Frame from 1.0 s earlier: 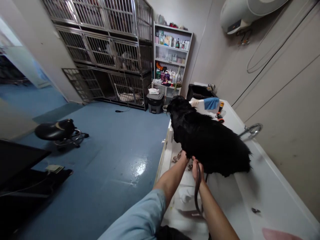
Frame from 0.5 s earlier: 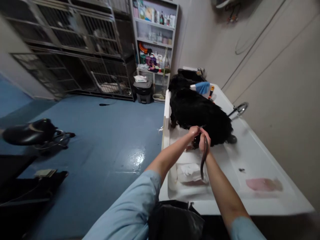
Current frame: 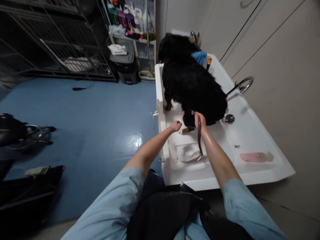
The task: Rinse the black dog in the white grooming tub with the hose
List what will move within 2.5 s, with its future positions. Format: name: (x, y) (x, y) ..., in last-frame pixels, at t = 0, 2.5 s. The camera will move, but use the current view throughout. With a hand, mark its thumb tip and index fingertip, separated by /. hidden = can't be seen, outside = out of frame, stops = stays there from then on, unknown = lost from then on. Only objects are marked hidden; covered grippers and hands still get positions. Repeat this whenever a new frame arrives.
dark hose with spray head: (199, 130) (171, 75)
left hand: (180, 125)/(180, 126) (180, 59)/(184, 51)
right hand: (195, 114)/(194, 113) (175, 61)/(180, 65)

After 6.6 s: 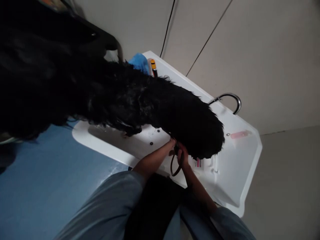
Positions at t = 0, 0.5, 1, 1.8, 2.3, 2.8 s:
dark hose with spray head: (179, 162) (188, 166) (190, 165) (177, 165) (182, 166) (186, 167)
right hand: (178, 149)/(176, 143) (189, 153)/(182, 148) (188, 150)/(185, 145) (174, 147)/(172, 144) unknown

